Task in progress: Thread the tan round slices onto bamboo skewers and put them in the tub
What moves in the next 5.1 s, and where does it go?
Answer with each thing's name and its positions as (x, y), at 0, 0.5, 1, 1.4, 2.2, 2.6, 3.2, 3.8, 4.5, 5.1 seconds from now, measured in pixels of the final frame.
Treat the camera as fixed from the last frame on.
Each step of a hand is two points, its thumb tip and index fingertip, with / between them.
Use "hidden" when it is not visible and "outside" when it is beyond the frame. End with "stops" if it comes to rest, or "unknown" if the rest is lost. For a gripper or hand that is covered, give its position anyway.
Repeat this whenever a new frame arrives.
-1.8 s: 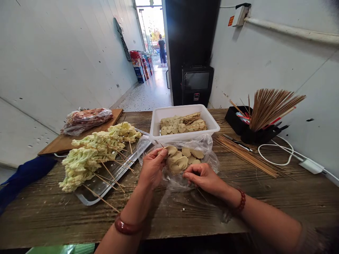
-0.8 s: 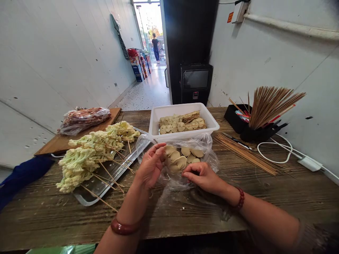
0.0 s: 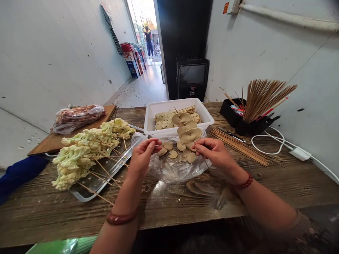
bamboo skewer with tan slices: (188, 133) (183, 137) (182, 137) (184, 136) (183, 135) (182, 136) (178, 142) (168, 161) stops
tan round slice: (167, 145) (167, 145) (166, 147) (165, 147) (165, 147) (161, 145) (157, 143) (149, 142) stops
left hand: (157, 142)/(159, 141) (164, 151)/(166, 147) (163, 152)/(164, 150) (160, 144)/(162, 147) (161, 154)/(162, 154) (161, 148)/(161, 146) (155, 143)/(153, 141) (147, 141)/(143, 141) stops
right hand: (193, 146)/(192, 149) (189, 151)/(189, 157) (189, 151)/(188, 155) (190, 149)/(189, 152) (190, 149)/(188, 153) (188, 152)/(188, 155) (186, 156)/(185, 161) (176, 174)/(178, 181) stops

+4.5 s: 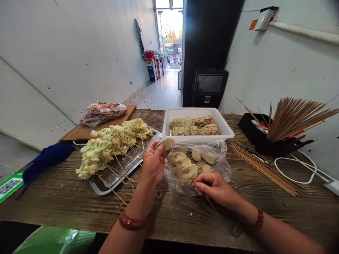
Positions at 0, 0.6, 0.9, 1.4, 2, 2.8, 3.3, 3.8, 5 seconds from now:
left hand: (165, 144)/(159, 144) (167, 144)/(161, 144) (168, 145)/(162, 144) (169, 145)/(164, 144) (170, 146)/(164, 144) (171, 146)/(167, 145) stops

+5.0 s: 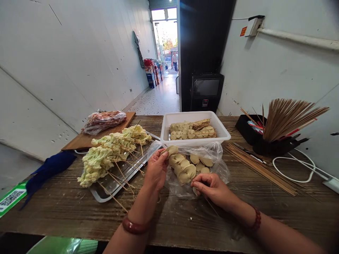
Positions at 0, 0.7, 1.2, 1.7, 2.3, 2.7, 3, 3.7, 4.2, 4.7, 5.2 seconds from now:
bamboo skewer with tan slices: (183, 168) (182, 169) (182, 169) (182, 168) (182, 168) (183, 167) (183, 167) (184, 163) (186, 159) stops
tan round slice: (173, 150) (173, 151) (174, 152) (173, 152) (173, 152) (174, 151) (174, 151) (175, 148) (176, 144) (172, 143) (174, 142)
left hand: (170, 152)/(167, 150) (170, 152)/(168, 152) (172, 153)/(169, 154) (170, 152)/(170, 152) (172, 151)/(171, 151) (172, 152)/(170, 152) (172, 152)/(169, 154) (170, 149)/(174, 150) (186, 159)/(187, 158) (184, 157)/(184, 158) (188, 159)/(188, 162)
right hand: (191, 184)/(192, 190) (192, 185)/(192, 190) (191, 185)/(192, 190) (191, 184)/(192, 189) (191, 184)/(192, 190) (191, 183)/(193, 188) (192, 183)/(193, 189) (192, 178)/(192, 184) (192, 175)/(193, 181) (191, 179)/(193, 185) (193, 178)/(194, 185)

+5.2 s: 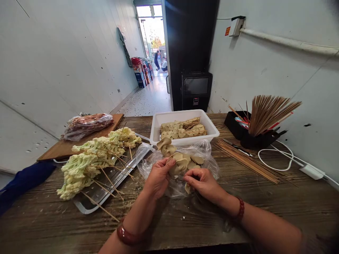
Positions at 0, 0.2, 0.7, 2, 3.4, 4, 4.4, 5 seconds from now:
bamboo skewer with tan slices: (176, 159) (177, 159) (173, 166) (175, 165) (173, 168) (173, 168) (174, 167) (175, 162)
tan round slice: (164, 143) (165, 142) (158, 149) (160, 149) (160, 152) (159, 152) (161, 153) (162, 148)
left hand: (178, 160)/(178, 163) (179, 161)/(179, 163) (163, 153)/(164, 150) (168, 155)/(164, 149) (162, 153)/(159, 150) (157, 152)/(157, 152) (160, 153)/(159, 153) (167, 154)/(166, 152)

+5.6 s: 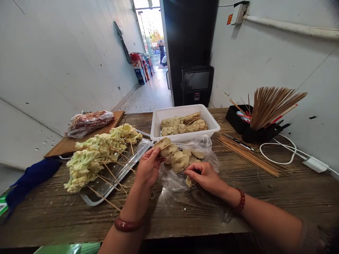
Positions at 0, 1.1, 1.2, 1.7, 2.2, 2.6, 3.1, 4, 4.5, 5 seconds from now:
bamboo skewer with tan slices: (176, 158) (178, 152) (178, 151) (169, 149) (174, 139) (184, 103) (177, 120) stops
tan round slice: (162, 144) (166, 137) (167, 137) (157, 134) (161, 124) (171, 96) hidden hidden hidden hidden
left hand: (161, 147)/(161, 147) (176, 155)/(178, 154) (179, 157)/(181, 155) (166, 148)/(170, 146) (145, 142)/(160, 139) (151, 144)/(166, 143) (151, 144)/(166, 143) (154, 143)/(166, 144) (159, 142)/(169, 144) (160, 143)/(169, 145)
right hand: (185, 172)/(186, 177) (186, 168)/(186, 174) (185, 167)/(186, 174) (186, 170)/(184, 172) (192, 159)/(189, 160) (206, 116)/(203, 118) (192, 115)/(191, 117) (211, 122)/(207, 120) (236, 146)/(232, 147) (232, 148)/(231, 149)

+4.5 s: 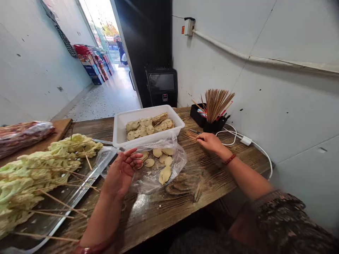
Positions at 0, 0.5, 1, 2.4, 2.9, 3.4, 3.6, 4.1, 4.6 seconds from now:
bare bamboo skewer: hidden hidden (210, 144) (181, 128) (178, 142) (188, 133) (193, 130) (206, 119) (169, 143)
clear plastic bag of slices: (159, 164) (159, 164) (159, 164) (155, 161) (156, 162) (149, 161) (157, 161) (160, 163) (155, 163)
small stack of tan slices: hidden hidden (139, 161) (141, 159) (140, 159) (142, 162) (142, 161) (147, 163) (148, 164)
left hand: (124, 150)/(136, 150) (125, 151)/(136, 151) (118, 153)/(123, 150) (142, 162)/(142, 153) (142, 161)/(141, 153) (144, 165)/(144, 155) (143, 166)/(146, 159) (146, 167)/(149, 161) (140, 172)/(151, 155)
right hand: (199, 140)/(196, 141) (197, 142)/(197, 144) (204, 138)/(204, 137) (175, 133)/(174, 138) (169, 146)/(173, 150) (160, 143)/(162, 146) (176, 140)/(179, 144) (197, 129)/(193, 126) (164, 145)/(162, 149)

